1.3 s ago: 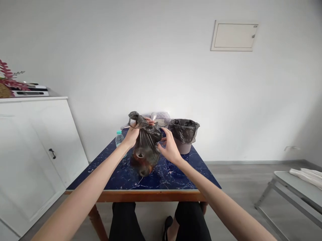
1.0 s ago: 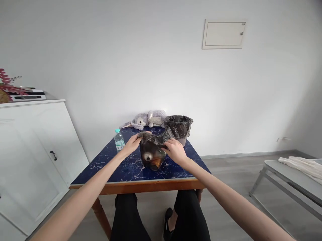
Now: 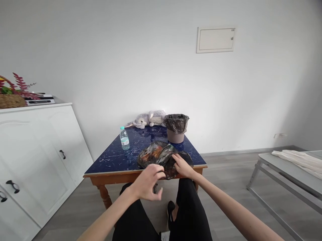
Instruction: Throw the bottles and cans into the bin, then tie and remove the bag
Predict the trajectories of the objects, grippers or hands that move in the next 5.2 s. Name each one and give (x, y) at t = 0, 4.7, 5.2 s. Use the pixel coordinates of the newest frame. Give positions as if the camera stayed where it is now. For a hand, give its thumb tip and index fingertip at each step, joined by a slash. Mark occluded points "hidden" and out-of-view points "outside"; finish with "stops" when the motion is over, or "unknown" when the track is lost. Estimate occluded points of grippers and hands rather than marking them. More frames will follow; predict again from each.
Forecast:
black plastic bag: (162, 158) (154, 155) (153, 157)
left hand: (160, 189)/(168, 175) (151, 162)/(151, 157) (150, 154)/(149, 150)

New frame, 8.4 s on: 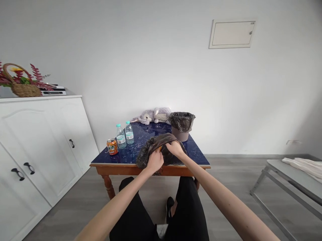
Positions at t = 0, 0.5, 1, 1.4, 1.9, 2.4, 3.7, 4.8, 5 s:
black plastic bag: (158, 149) (161, 154) (163, 157) (167, 153) (168, 157) (168, 160) (181, 162) (173, 167) (178, 165)
orange soda can: hidden (158, 147) (159, 142) (140, 147) (120, 147) (123, 150) (124, 145) stops
left hand: (165, 153)/(165, 147) (159, 147)/(157, 144) (162, 143)/(160, 140) (140, 142)/(141, 144) (120, 153)/(121, 142) (128, 150)/(130, 144) (163, 166)/(165, 162) (156, 157)/(157, 152) (153, 167)/(154, 154)

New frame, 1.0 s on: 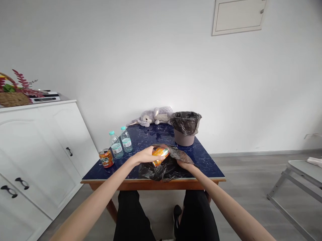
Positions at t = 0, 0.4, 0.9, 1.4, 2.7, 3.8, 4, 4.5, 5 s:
black plastic bag: (166, 167) (171, 163) (172, 167) (172, 172) (189, 180) (180, 186) (186, 183) (186, 180) (175, 171)
orange soda can: (160, 155) (134, 166) (112, 161) (118, 162) (119, 157) stops
left hand: (164, 156)/(161, 150) (132, 163)/(136, 161) (111, 171)/(113, 156) (124, 163)/(126, 155) (166, 187)/(168, 179) (157, 172)/(158, 163) (154, 186)/(154, 167) (148, 177)/(154, 174) (144, 181)/(146, 173)
right hand: (174, 156)/(175, 153) (179, 165)/(180, 159) unknown

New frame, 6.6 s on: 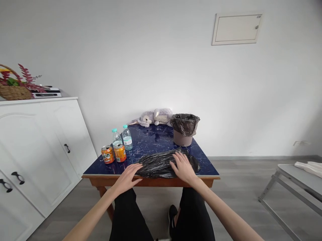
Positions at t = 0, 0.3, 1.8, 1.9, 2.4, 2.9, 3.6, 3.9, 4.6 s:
black plastic bag: (164, 165) (171, 169) (181, 162) (181, 162) (174, 164) (173, 166) (177, 159) (175, 159) (187, 155)
left hand: (141, 179)/(144, 167) (138, 178)/(148, 177) (180, 177)/(180, 162) (178, 177)/(178, 163) (169, 182)/(170, 173) (161, 159)/(160, 157) (173, 169)/(177, 159) (164, 167)/(167, 160) (139, 170)/(142, 163)
right hand: (171, 165)/(172, 156) (147, 190)/(146, 168) (180, 167)/(179, 161) (182, 167)/(181, 160) (186, 175)/(179, 172) (181, 162)/(183, 159) (171, 169)/(171, 159) (174, 167)/(173, 160) (186, 164)/(185, 157)

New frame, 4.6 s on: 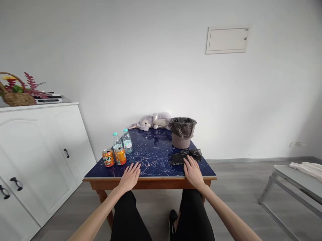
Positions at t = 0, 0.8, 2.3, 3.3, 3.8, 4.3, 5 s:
left hand: (140, 172)/(142, 165) (149, 175)/(138, 167) unknown
right hand: (185, 166)/(184, 159) (165, 184)/(172, 170) stops

